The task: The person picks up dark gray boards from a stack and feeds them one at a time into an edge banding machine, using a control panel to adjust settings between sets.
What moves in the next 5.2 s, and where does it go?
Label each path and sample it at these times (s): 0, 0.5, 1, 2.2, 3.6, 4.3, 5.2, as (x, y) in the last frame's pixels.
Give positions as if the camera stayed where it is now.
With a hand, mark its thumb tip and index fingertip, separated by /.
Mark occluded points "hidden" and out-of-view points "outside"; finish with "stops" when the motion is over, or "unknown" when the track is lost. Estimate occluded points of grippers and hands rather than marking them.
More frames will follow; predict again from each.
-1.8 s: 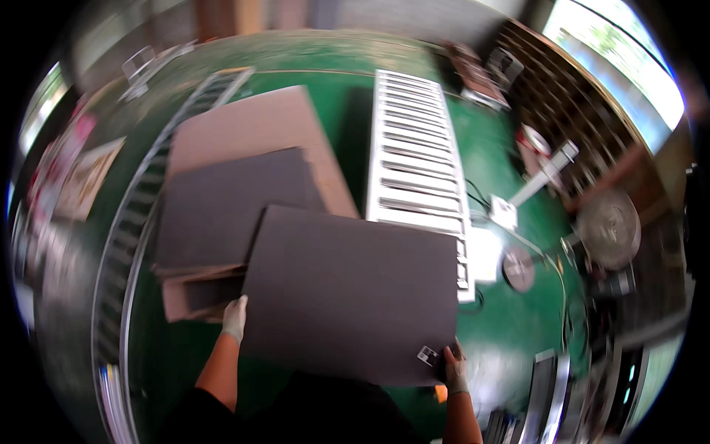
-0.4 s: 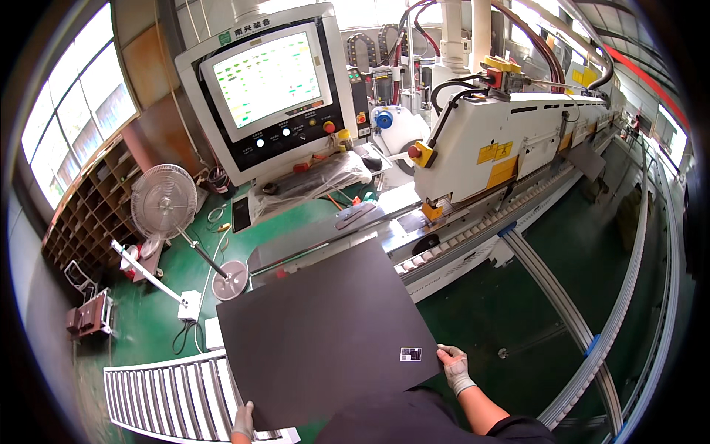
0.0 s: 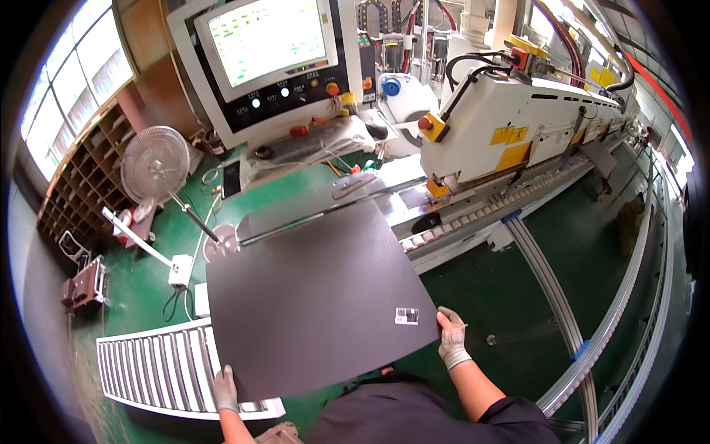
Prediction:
dark gray board with label: (316, 300) (342, 281) (385, 268) (587, 161) stops
dark gray board with label: outside outside outside outside outside outside (309, 318)
left hand: (226, 367)/(228, 374) (242, 354)/(243, 358) (297, 344)/(297, 356) (292, 428)/(300, 433) outside/(312, 441) outside (218, 368)/(227, 365)
right hand: (437, 315)/(436, 309) (437, 309)/(423, 308) (491, 282)/(481, 278) (484, 277)/(475, 281) outside/(285, 443) (269, 381)/(276, 379) (429, 317)/(429, 305)

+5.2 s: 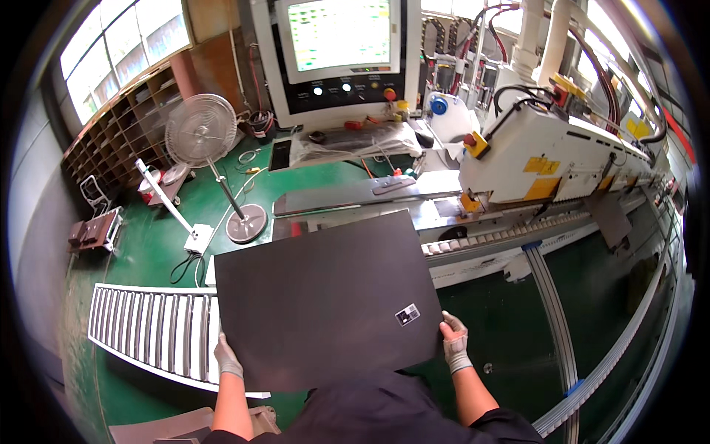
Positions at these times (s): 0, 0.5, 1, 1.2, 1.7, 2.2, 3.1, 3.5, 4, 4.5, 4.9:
dark gray board with label: (327, 302) (350, 269) (338, 252) (346, 242) (403, 223) (453, 223) (505, 241) (613, 181) stops
left hand: (220, 334)/(230, 333) (244, 312)/(251, 314) (237, 338)/(245, 349) (248, 339)/(254, 343) (255, 340)/(257, 343) (310, 333)/(311, 341) (349, 353)/(339, 350) (309, 372)/(305, 380) (254, 415)/(261, 413) outside outside/(218, 437)
right hand: (441, 325)/(443, 314) (457, 329)/(459, 321) (460, 318)/(460, 315) (475, 309)/(473, 305) (481, 303)/(480, 302) (514, 287)/(514, 286) (494, 293)/(482, 289) (456, 303)/(439, 305) (346, 306)/(339, 307) (318, 350)/(314, 341) (313, 355)/(301, 347)

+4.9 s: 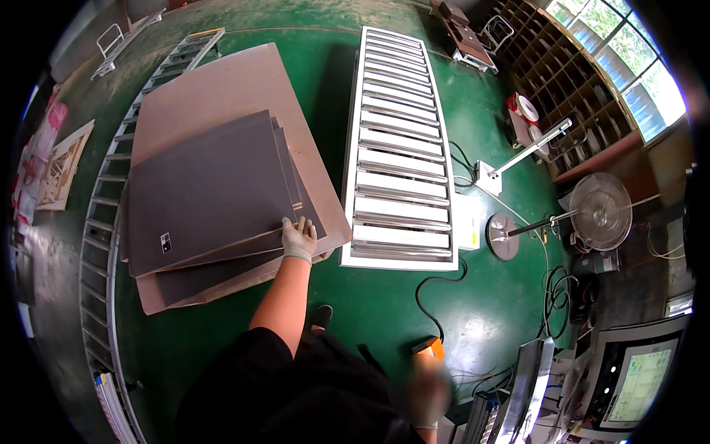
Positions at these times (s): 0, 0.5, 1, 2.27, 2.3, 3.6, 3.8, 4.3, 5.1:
dark gray board with label: (209, 193) (229, 224) (243, 240) (468, 363) (472, 369) (495, 435) (491, 440) outside outside
left hand: (283, 218)/(297, 219) (313, 284)/(326, 289) (255, 310)/(270, 314) (365, 234)/(373, 240) (377, 240)/(384, 248) (462, 328)/(464, 328) (465, 337)/(465, 334) (453, 374)/(455, 365) (365, 348)/(355, 345)
right hand: (418, 380)/(427, 369) (393, 342)/(391, 331) (320, 293)/(326, 283) (439, 428)/(434, 415) (437, 434)/(433, 419) outside outside outside outside

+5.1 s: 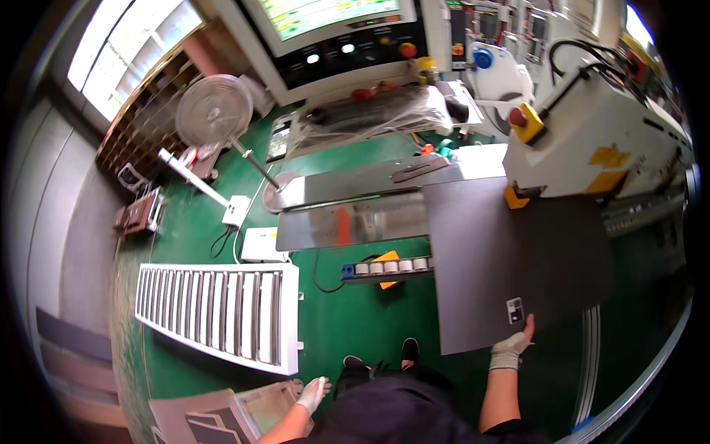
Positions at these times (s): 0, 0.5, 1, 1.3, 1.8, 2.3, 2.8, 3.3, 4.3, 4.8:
dark gray board with label: (513, 261) (684, 209) stops
dark gray board with label: outside outside outside outside outside outside (208, 414) (264, 353) (348, 282) (382, 258)
left hand: (323, 378)/(328, 381) (313, 372)/(318, 372) (259, 436)/(269, 429) (259, 443)/(263, 436) (303, 429)/(308, 419) outside (252, 441)/(248, 436) (246, 358)/(245, 349) (267, 332)/(277, 341) (266, 324)/(274, 331)
right hand: (532, 313)/(518, 304) (437, 307)/(423, 310) (346, 319)/(338, 325) (303, 330)/(300, 335) (287, 404)/(291, 402) (278, 364)/(285, 364) (329, 328)/(339, 333) (461, 337)/(462, 353) (482, 321)/(482, 324) (496, 308)/(487, 300)

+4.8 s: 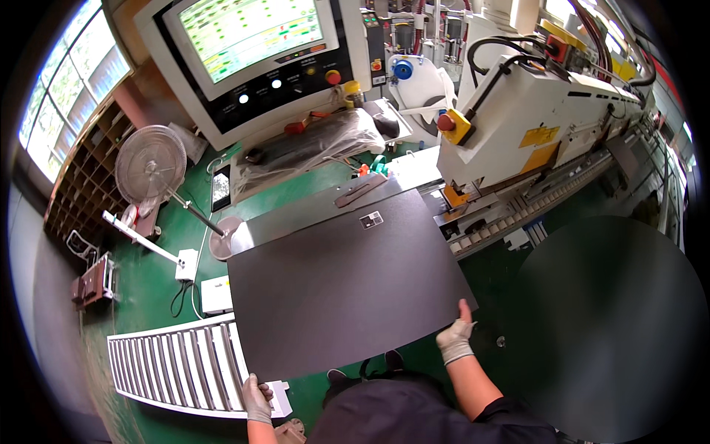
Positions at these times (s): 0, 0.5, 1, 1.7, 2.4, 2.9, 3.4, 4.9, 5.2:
dark gray board with label: (346, 284) (392, 274) (436, 257) (513, 229) hidden hidden hidden hidden hidden
narrow dark gray board with label: outside outside outside outside outside outside outside outside (260, 434)
left hand: (250, 375)/(259, 379) (300, 365)/(307, 368) (370, 357)/(364, 347) (323, 376)/(324, 374) outside outside outside outside outside
right hand: (464, 299)/(452, 294) (502, 269)/(488, 264) (465, 297)/(454, 295) (490, 277)/(481, 271) (374, 352)/(375, 351) (344, 353)/(346, 352) (390, 345)/(393, 339) (274, 363)/(279, 365) (348, 331)/(346, 334)

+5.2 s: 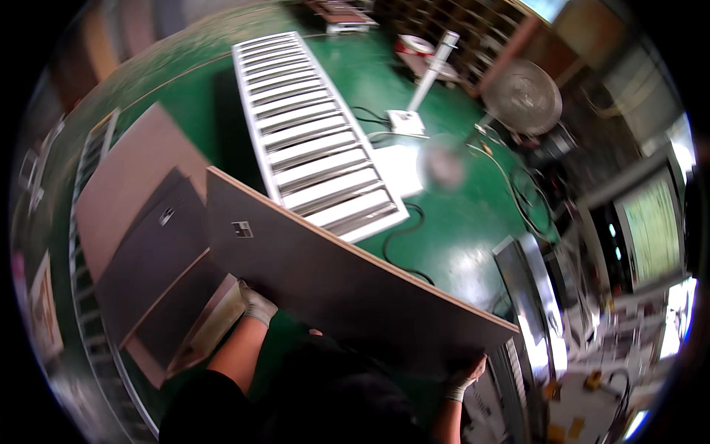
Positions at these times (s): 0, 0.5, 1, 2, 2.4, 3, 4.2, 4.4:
narrow dark gray board with label: (344, 289) (482, 375) (465, 396) (471, 400) (480, 419) outside hidden hidden
left hand: (243, 277)/(264, 265) (420, 282)/(435, 289) (491, 342)/(485, 349) (504, 344)/(493, 345) (514, 368)/(504, 371) (501, 380)/(503, 373) (232, 248)/(218, 237) (243, 245)/(219, 233)
right hand: (482, 352)/(471, 348) outside outside outside outside (504, 426)/(508, 427) (404, 374)/(409, 366) (409, 378)/(410, 370)

